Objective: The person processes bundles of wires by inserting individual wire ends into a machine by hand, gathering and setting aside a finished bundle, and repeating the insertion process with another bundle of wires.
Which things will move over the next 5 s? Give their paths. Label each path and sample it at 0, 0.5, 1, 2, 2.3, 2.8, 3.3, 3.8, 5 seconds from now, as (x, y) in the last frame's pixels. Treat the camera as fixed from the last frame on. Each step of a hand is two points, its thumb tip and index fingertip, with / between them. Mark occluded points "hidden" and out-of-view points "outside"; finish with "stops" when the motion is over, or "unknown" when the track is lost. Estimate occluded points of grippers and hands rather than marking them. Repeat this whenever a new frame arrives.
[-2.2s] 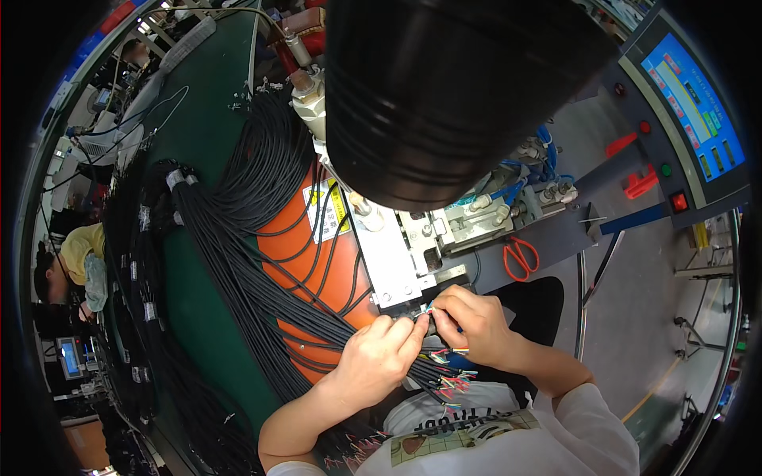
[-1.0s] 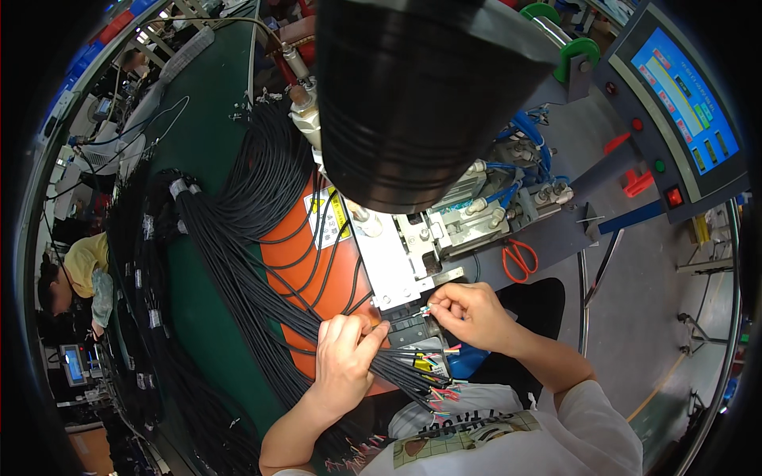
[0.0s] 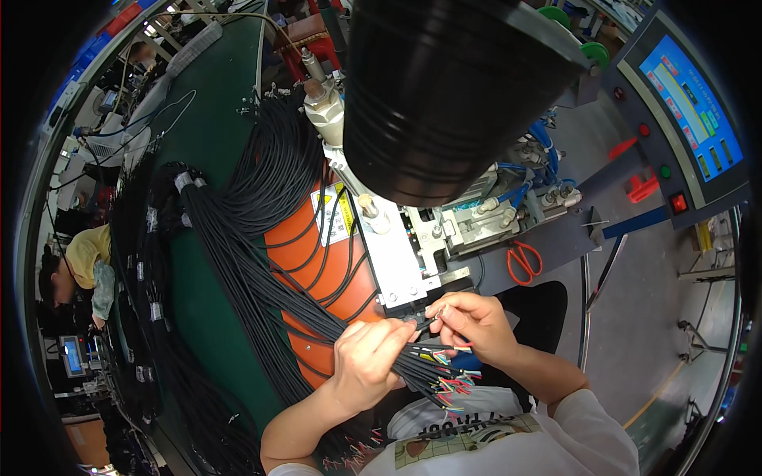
bundle of black cables with colored wire ends: (308, 315) (311, 315) (312, 317) (313, 318) (304, 322) (293, 321) (286, 329) (301, 345) (280, 328)
left hand: (416, 356)/(411, 326) (421, 339)/(413, 337) (418, 362)/(419, 349) (406, 344)/(421, 315) (373, 345)/(382, 321) (390, 377)/(366, 347) (375, 396)/(379, 369) (300, 312)/(307, 307) (241, 167)/(234, 157)
right hand: (444, 314)/(430, 313) (431, 338)/(425, 310) (437, 328)/(434, 324) (442, 312)/(440, 302) (443, 308)/(443, 300) (378, 396)/(375, 384) (382, 423)/(353, 413) (396, 413)/(371, 411) (392, 419)/(370, 413)

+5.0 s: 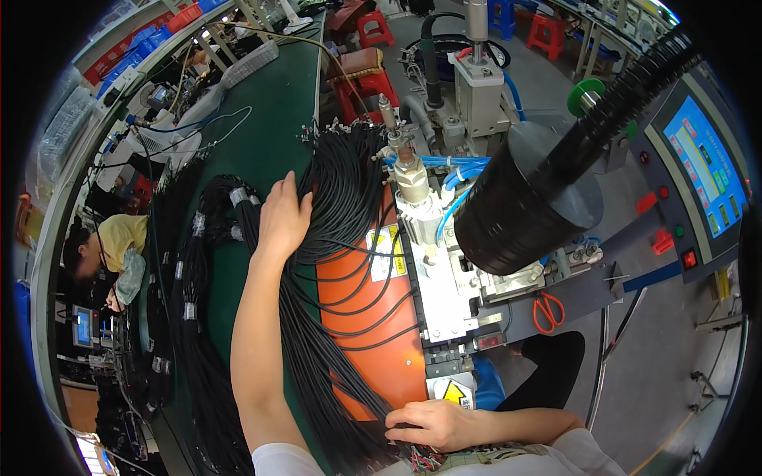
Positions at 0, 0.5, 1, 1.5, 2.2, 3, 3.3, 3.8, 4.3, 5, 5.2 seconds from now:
bundle of black cables with colored wire ends: (319, 345) (336, 347) (350, 341) (354, 343) (352, 346) (351, 347) (343, 347) (351, 341) (352, 346) stops
left hand: (302, 191)/(295, 180) (418, 393)/(425, 375) (448, 370)/(447, 361) (453, 382)/(449, 367) (435, 383)/(454, 348) (433, 376)/(452, 351) (406, 372)/(419, 349) (451, 376)/(436, 372) (452, 385)/(446, 374) (442, 387)/(462, 353) (444, 380)/(460, 349)
right hand: (410, 442)/(391, 434) (447, 402)/(446, 366) (467, 358)/(461, 351) (466, 370)/(459, 352) (468, 355)/(474, 351) (469, 351)/(471, 344) (477, 353)/(478, 343) (475, 361)/(460, 349) (470, 360)/(456, 360) (470, 354)/(473, 348) (469, 358)/(470, 347)

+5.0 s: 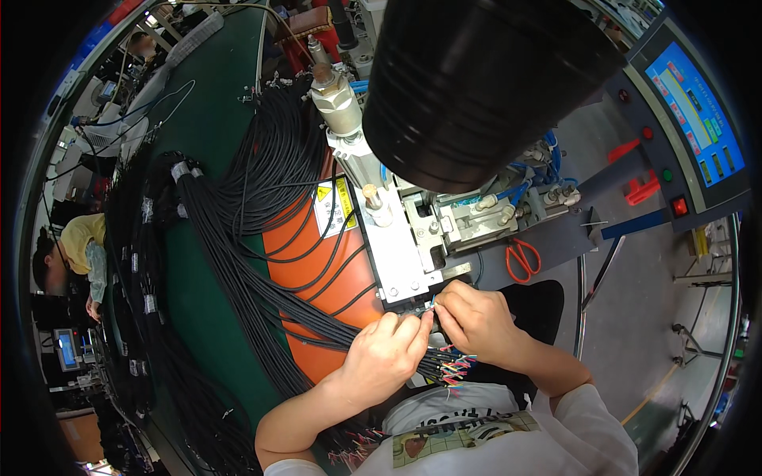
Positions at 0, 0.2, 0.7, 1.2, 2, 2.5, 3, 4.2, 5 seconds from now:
left hand: (413, 352)/(431, 312) (414, 344)/(428, 308) (412, 340)/(423, 309) (392, 336)/(394, 317) (413, 349)/(417, 328) (414, 352)/(417, 332) (413, 349)/(431, 312) (397, 340)/(400, 322) (412, 356)/(426, 321)
right hand: (440, 312)/(442, 306) (439, 317)/(439, 305) (441, 307)/(441, 301) (440, 335)/(428, 322) (438, 319)/(426, 324) (434, 321)/(436, 317) (440, 313)/(443, 308) (440, 333)/(431, 317) (437, 331)/(435, 321)

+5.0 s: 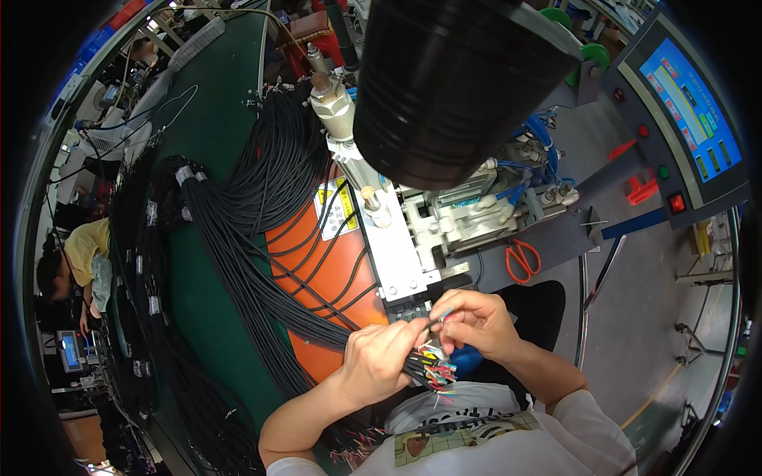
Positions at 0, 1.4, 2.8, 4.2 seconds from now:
left hand: (414, 355)/(427, 320) (418, 358)/(417, 345) (413, 347)/(431, 310) (396, 341)/(409, 314)
right hand: (438, 330)/(436, 320) (438, 328)/(429, 320) (439, 314)/(444, 308) (436, 302)/(441, 304)

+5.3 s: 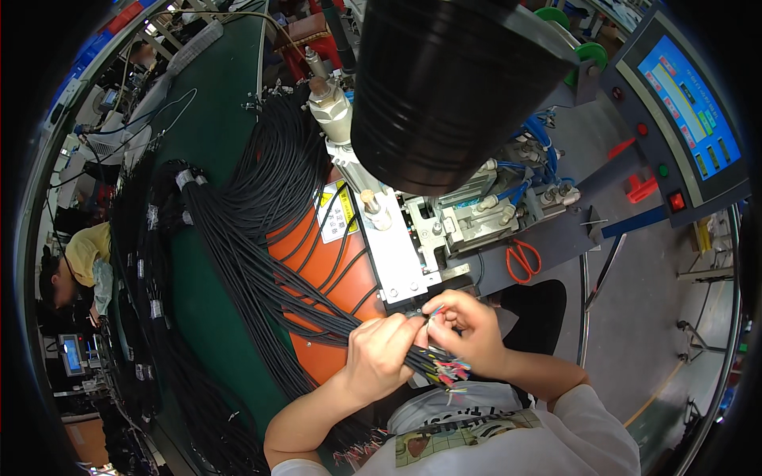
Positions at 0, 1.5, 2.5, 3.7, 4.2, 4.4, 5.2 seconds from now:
left hand: (422, 336)/(421, 324) (415, 357)/(431, 312) (384, 329)/(386, 315) (422, 348)/(416, 331) (424, 349)/(410, 345) (425, 350)/(411, 344) (415, 346)/(432, 309)
right hand: (432, 330)/(428, 307) (443, 312)/(443, 307) (441, 320)/(436, 305) (429, 328)/(424, 319) (437, 326)/(426, 325) (436, 322)/(434, 318) (441, 311)/(444, 306)

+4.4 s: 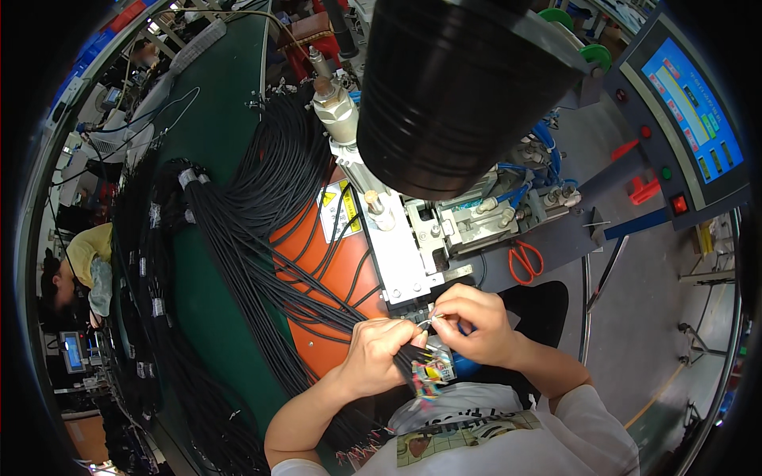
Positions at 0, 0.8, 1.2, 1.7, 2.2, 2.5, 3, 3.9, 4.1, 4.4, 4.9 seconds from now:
bundle of black cables with colored wire ends: (313, 309) (318, 312) (316, 312) (302, 312) (308, 320) (308, 320) (310, 319) (313, 324) stops
left hand: (428, 350)/(414, 344) (418, 346)/(435, 308) (418, 340)/(436, 309) (378, 340)/(388, 322) (420, 344)/(413, 331) (423, 342)/(415, 327) (425, 342)/(424, 328) (417, 348)/(429, 319) (418, 346)/(429, 319) (426, 341)/(428, 327) (426, 352)/(421, 337)
right hand: (439, 322)/(437, 318) (444, 311)/(447, 306) (444, 311)/(444, 303) (444, 305)/(445, 300) (442, 339)/(429, 308) (441, 326)/(430, 306) (449, 304)/(434, 314) (445, 324)/(429, 307) (452, 316)/(434, 306) (439, 328)/(434, 317) (443, 323)/(429, 317)

